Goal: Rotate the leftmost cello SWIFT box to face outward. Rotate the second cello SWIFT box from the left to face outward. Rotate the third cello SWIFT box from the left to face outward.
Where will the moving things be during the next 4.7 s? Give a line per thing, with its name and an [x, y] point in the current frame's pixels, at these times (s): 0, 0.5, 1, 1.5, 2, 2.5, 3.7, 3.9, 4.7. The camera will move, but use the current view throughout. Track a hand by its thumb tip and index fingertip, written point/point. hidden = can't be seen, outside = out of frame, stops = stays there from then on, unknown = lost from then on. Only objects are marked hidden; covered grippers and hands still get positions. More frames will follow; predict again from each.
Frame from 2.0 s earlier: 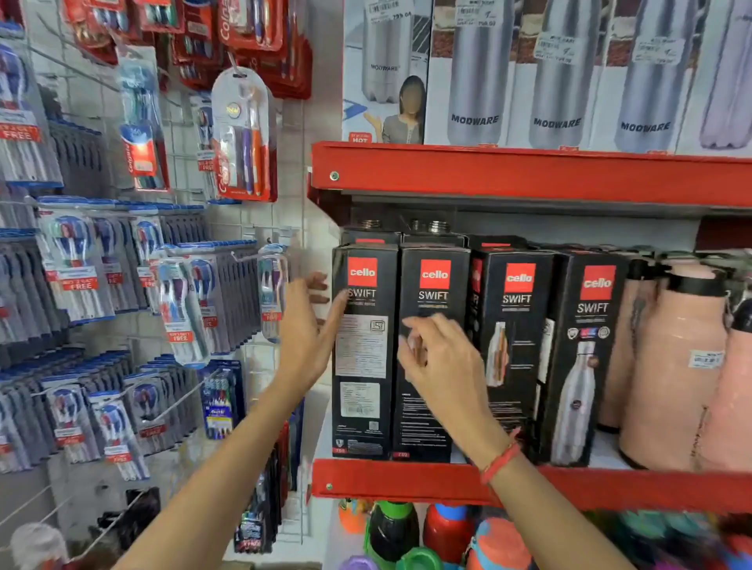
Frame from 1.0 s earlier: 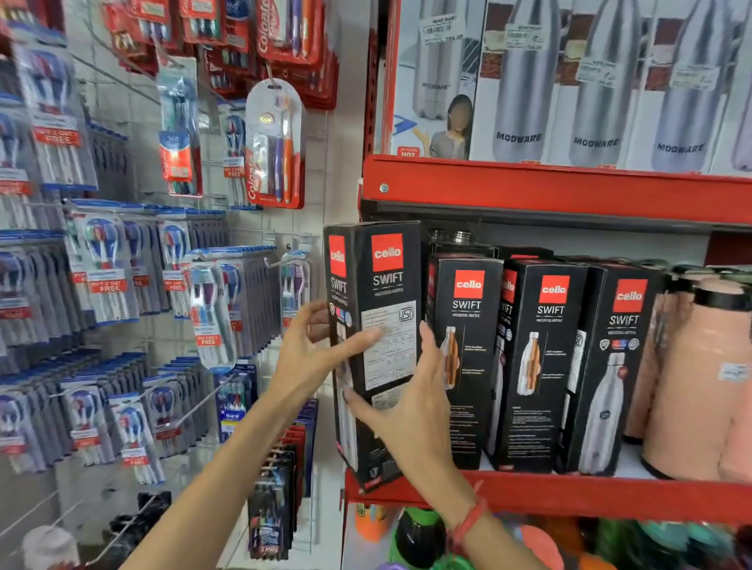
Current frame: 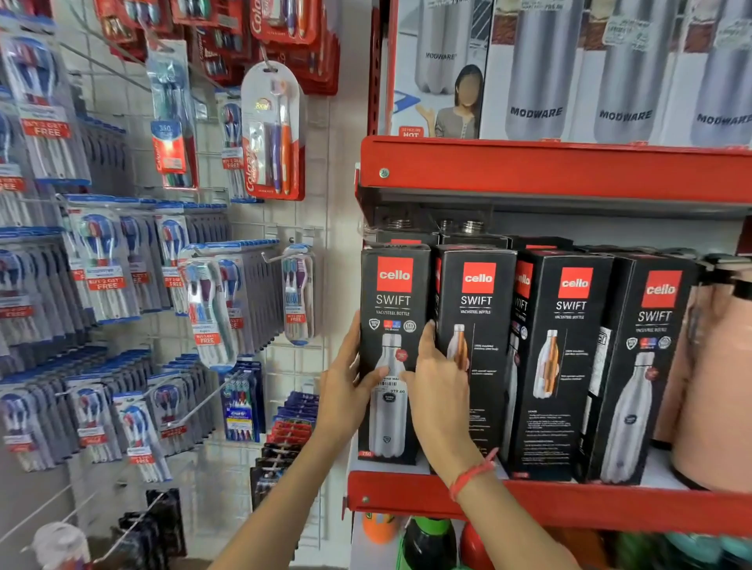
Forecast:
black cello SWIFT box: [472, 355] [474, 360] [501, 349] [492, 354] [477, 358] stops
black cello SWIFT box: [558, 364] [558, 364] [558, 364] [558, 364] [558, 364] [558, 366] [573, 359] [561, 354] [555, 365]
left hand: [382, 372]/[356, 315] [384, 367]/[360, 324] [446, 353]/[415, 310] [482, 359]/[462, 305] [465, 363]/[445, 333] [460, 363]/[435, 321] [582, 375]/[536, 340] [562, 361]/[524, 332] [534, 372]/[518, 346]
right hand: [408, 364]/[432, 316] [430, 360]/[514, 326] [458, 352]/[562, 292] [514, 352]/[528, 275] [494, 354]/[517, 292] [536, 339]/[583, 318] [603, 368]/[615, 277] [581, 352]/[594, 277] [583, 363]/[600, 327]

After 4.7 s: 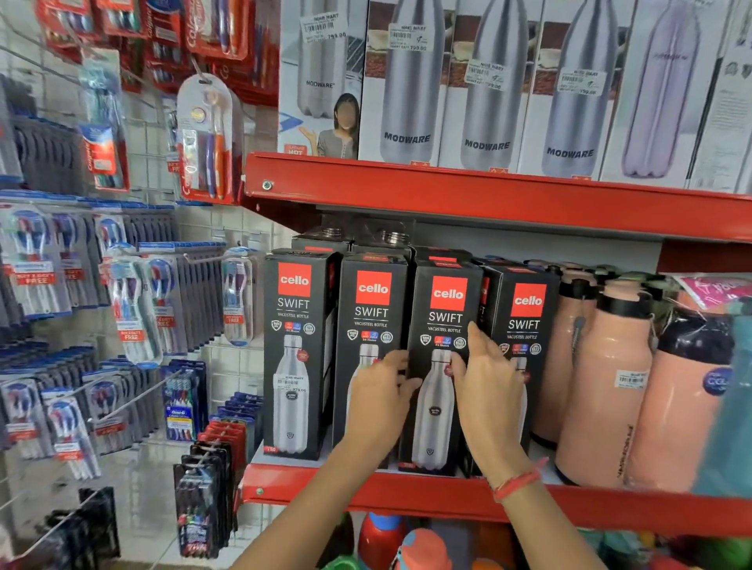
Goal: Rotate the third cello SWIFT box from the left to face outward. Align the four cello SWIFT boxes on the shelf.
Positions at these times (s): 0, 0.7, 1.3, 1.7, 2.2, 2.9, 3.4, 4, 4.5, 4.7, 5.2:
left hand: [413, 372]/[406, 348] [239, 399]/[256, 380] [231, 425]/[254, 404] [255, 452]/[274, 441] [351, 433]/[334, 419] [337, 446]/[326, 428] [357, 458]/[334, 433] [428, 427]/[404, 414] [417, 440]/[398, 430] [423, 442]/[403, 435] [497, 454]/[473, 427]
right hand: [461, 366]/[477, 332] [278, 414]/[318, 380] [278, 438]/[315, 395] [348, 456]/[366, 424] [384, 451]/[400, 420] [377, 465]/[386, 416] [406, 471]/[410, 430] [447, 455]/[461, 414] [443, 472]/[461, 422] [439, 477]/[460, 433] [526, 444]/[542, 416]

